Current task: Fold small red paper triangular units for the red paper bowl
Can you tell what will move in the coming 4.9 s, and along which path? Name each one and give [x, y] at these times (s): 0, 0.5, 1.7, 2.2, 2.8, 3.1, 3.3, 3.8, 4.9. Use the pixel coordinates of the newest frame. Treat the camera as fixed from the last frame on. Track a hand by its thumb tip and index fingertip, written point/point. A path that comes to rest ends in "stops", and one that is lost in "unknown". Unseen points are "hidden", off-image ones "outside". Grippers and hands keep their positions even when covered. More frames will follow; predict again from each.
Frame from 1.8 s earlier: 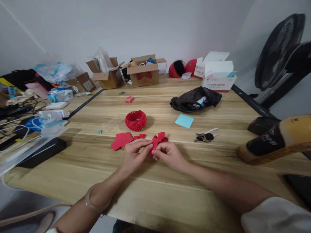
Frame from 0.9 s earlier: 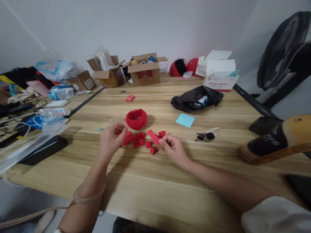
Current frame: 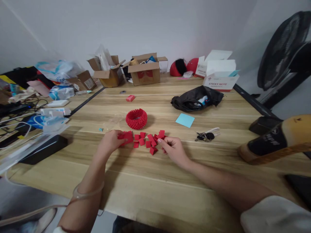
small red paper piece: [153, 139] [151, 143] [149, 147] [153, 143] [153, 148] [152, 148] [152, 146] [153, 144] [153, 147]
left hand: [126, 139]/[125, 137] [146, 143]/[153, 143] [145, 145]/[149, 145] [152, 144]/[153, 145] [152, 146]/[152, 145] [152, 146]/[151, 145] [151, 144]/[151, 142] [151, 144]/[151, 143] [151, 146]/[150, 147]
right hand: [158, 140]/[163, 151] [159, 152]/[151, 150] [157, 147]/[151, 144] [157, 144]/[155, 147] [154, 148]/[150, 145] [153, 149]/[150, 148] [154, 147]/[152, 145] stops

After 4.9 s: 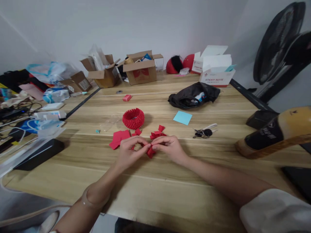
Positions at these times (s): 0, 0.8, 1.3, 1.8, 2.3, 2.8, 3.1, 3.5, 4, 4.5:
small red paper piece: [151, 146] [151, 144] [152, 142] [152, 143] [151, 142] [146, 141] [143, 144] [143, 144] hidden hidden
small red paper piece: hidden hidden hidden hidden hidden [124, 135] [124, 136] [130, 137] [149, 143] [152, 145]
left hand: [149, 145]/[148, 147] [148, 145]/[148, 143] [150, 145]/[150, 143] [150, 146]/[151, 145] [144, 139]/[143, 139] [126, 138]/[124, 135] [121, 137]/[124, 129] [130, 135]/[129, 132] [152, 146]/[147, 141] [152, 144]/[152, 141]
right hand: [151, 148]/[151, 146] [152, 146]/[150, 144] [154, 142]/[155, 141] [154, 142]/[155, 144] [152, 143]/[155, 146] [153, 141]/[162, 152] [153, 141]/[162, 153] [153, 142]/[151, 144] [150, 148]/[154, 146] [150, 147]/[158, 145]

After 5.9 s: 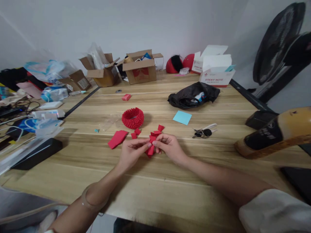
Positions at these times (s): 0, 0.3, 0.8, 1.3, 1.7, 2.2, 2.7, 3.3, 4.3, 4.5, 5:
left hand: [151, 146]/[152, 140] [151, 145]/[152, 140] [151, 145]/[152, 143] [148, 143]/[150, 141] [148, 142]/[148, 139] [147, 141]/[141, 129] [149, 144]/[149, 145] [151, 144]/[151, 145] stops
right hand: [152, 142]/[156, 145] [155, 138]/[155, 142] [154, 139]/[155, 144] [150, 146]/[153, 150] [148, 148]/[152, 154] [149, 147]/[153, 150] [153, 145]/[153, 146] [150, 147]/[151, 143] [153, 142]/[153, 140] [153, 142]/[153, 143] [154, 141]/[155, 144]

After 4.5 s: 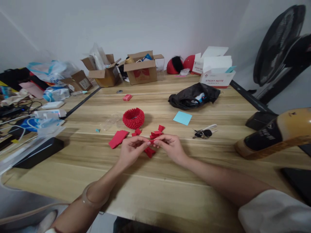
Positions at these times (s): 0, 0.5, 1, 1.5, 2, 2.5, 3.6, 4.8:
small red paper piece: hidden hidden hidden hidden [120, 133] [121, 134] [153, 139] [153, 143]
left hand: [152, 144]/[150, 144] [152, 144]/[150, 145] [151, 144]/[149, 144] [151, 144]/[151, 145] [125, 134]/[123, 133] [124, 138]/[123, 139] [149, 146]/[152, 145] [152, 144]/[153, 141]
right hand: [153, 142]/[153, 143] [154, 141]/[155, 143] [153, 143]/[155, 145] [153, 143]/[155, 144] [152, 142]/[159, 144] [153, 142]/[160, 145] [151, 146]/[149, 140] [153, 140]/[152, 146]

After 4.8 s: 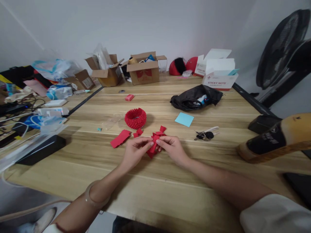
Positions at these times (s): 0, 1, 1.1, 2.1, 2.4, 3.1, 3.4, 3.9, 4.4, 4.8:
right hand: [155, 140]/[154, 147] [156, 140]/[156, 148] [157, 139]/[156, 147] [151, 147]/[156, 152] [152, 149]/[157, 155] [156, 144]/[156, 146] [154, 147]/[152, 149] [152, 149]/[153, 144] [155, 144]/[156, 142] [155, 142]/[156, 142]

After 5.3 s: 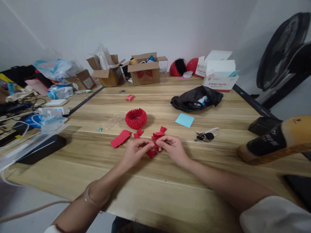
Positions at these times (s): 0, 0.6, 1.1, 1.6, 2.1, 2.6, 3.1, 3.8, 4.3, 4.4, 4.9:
small red paper piece: [155, 144] [155, 144] [155, 142] [155, 143] [159, 147] [160, 148] [160, 148] hidden hidden hidden hidden
small red paper piece: hidden hidden hidden hidden hidden [123, 134] [136, 134] [154, 145] stops
left hand: [154, 144]/[155, 147] [152, 143]/[153, 145] [153, 145]/[152, 144] [153, 144]/[153, 143] [129, 128]/[130, 131] [126, 138]/[123, 137] [136, 135]/[135, 135] [154, 146]/[154, 141] [153, 145]/[154, 142] [153, 145]/[154, 142] [153, 146]/[156, 144]
right hand: [156, 142]/[157, 144] [156, 142]/[157, 144] [156, 142]/[158, 145] [156, 140]/[158, 146] [157, 139]/[163, 151] [168, 130]/[166, 143] [161, 135]/[160, 145] [155, 142]/[156, 148] [155, 143]/[157, 148] [155, 142]/[157, 148] [158, 140]/[158, 146]

